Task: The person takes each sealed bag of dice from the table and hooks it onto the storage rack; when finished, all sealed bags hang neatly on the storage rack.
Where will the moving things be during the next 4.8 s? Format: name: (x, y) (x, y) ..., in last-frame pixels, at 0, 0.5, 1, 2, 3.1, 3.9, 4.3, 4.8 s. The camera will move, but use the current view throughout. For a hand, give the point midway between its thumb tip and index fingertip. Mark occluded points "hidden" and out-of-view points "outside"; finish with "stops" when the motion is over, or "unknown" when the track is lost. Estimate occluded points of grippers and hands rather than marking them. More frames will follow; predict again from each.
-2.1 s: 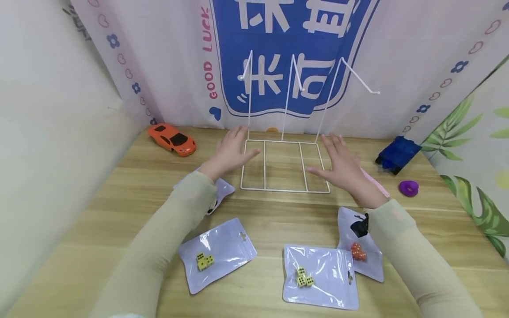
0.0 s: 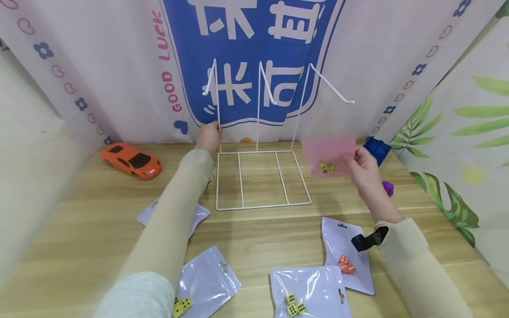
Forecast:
pink bag of yellow dice: (329, 156) (349, 133) (333, 127) (309, 96) (307, 92) stops
right hand: (336, 154) (354, 128) (336, 122) (316, 96) (324, 180) (338, 224) (337, 229) (344, 223)

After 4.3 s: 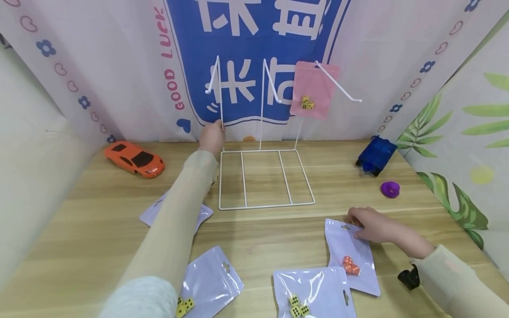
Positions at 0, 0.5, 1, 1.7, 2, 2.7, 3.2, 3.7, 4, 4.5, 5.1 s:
purple bag of red dice: (352, 255) (353, 248) (348, 209) (352, 130) (349, 130) (330, 114) (320, 103) (317, 95) (315, 93) stops
right hand: (342, 230) (350, 224) (359, 195) (370, 107) (362, 106) (342, 94) (333, 85) (329, 79) (327, 78) (337, 101) (301, 262)

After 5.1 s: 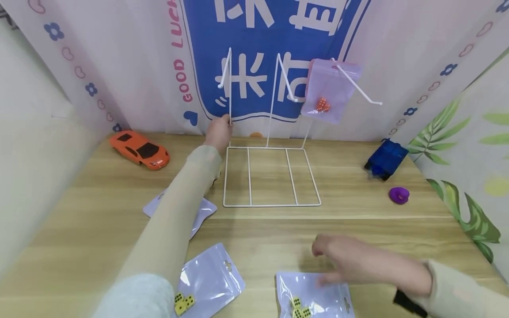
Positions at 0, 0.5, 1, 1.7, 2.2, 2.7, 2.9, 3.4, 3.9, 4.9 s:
purple bag of yellow dice: (313, 297) (315, 289) (323, 273) (316, 218) (334, 209) (330, 207) (334, 207) (377, 133) (359, 130) (331, 94)
right hand: (308, 267) (310, 278) (321, 251) (318, 204) (329, 188) (330, 205) (338, 197) (387, 110) (364, 104) (340, 80)

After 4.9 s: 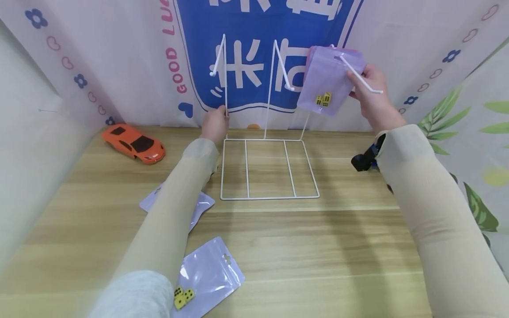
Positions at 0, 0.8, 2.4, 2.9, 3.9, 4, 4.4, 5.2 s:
purple bag of yellow dice: (197, 204) (197, 204) (183, 219) (186, 215) (287, 156) (299, 151) (308, 124) (286, 77)
left hand: (222, 116) (211, 120) (155, 214) (160, 199) (255, 125) (263, 116) (275, 90) (264, 56)
right hand: (340, 68) (317, 156) (307, 183) stops

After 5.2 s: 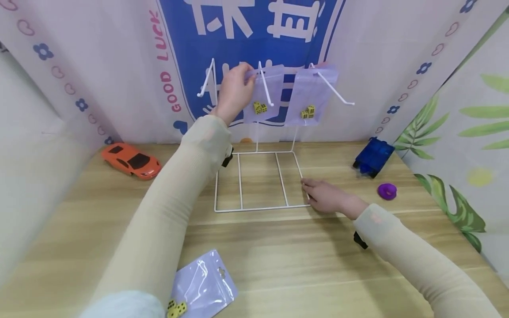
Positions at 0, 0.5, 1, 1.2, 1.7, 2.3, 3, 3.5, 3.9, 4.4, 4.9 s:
purple bag of yellow dice: (200, 288) (200, 288) (200, 288) (200, 288) (192, 294) (192, 294) (196, 285) (253, 181) (275, 141) (270, 141) (265, 120)
left hand: (249, 75) (236, 86) (202, 192) (194, 227) (195, 263) (195, 270) (205, 258) (232, 168) (246, 123) (242, 123) (240, 107)

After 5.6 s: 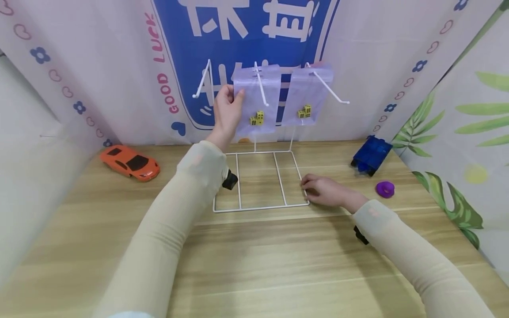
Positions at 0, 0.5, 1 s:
left hand: (235, 92) (234, 93) (202, 157)
right hand: (296, 193) (296, 193) (292, 177)

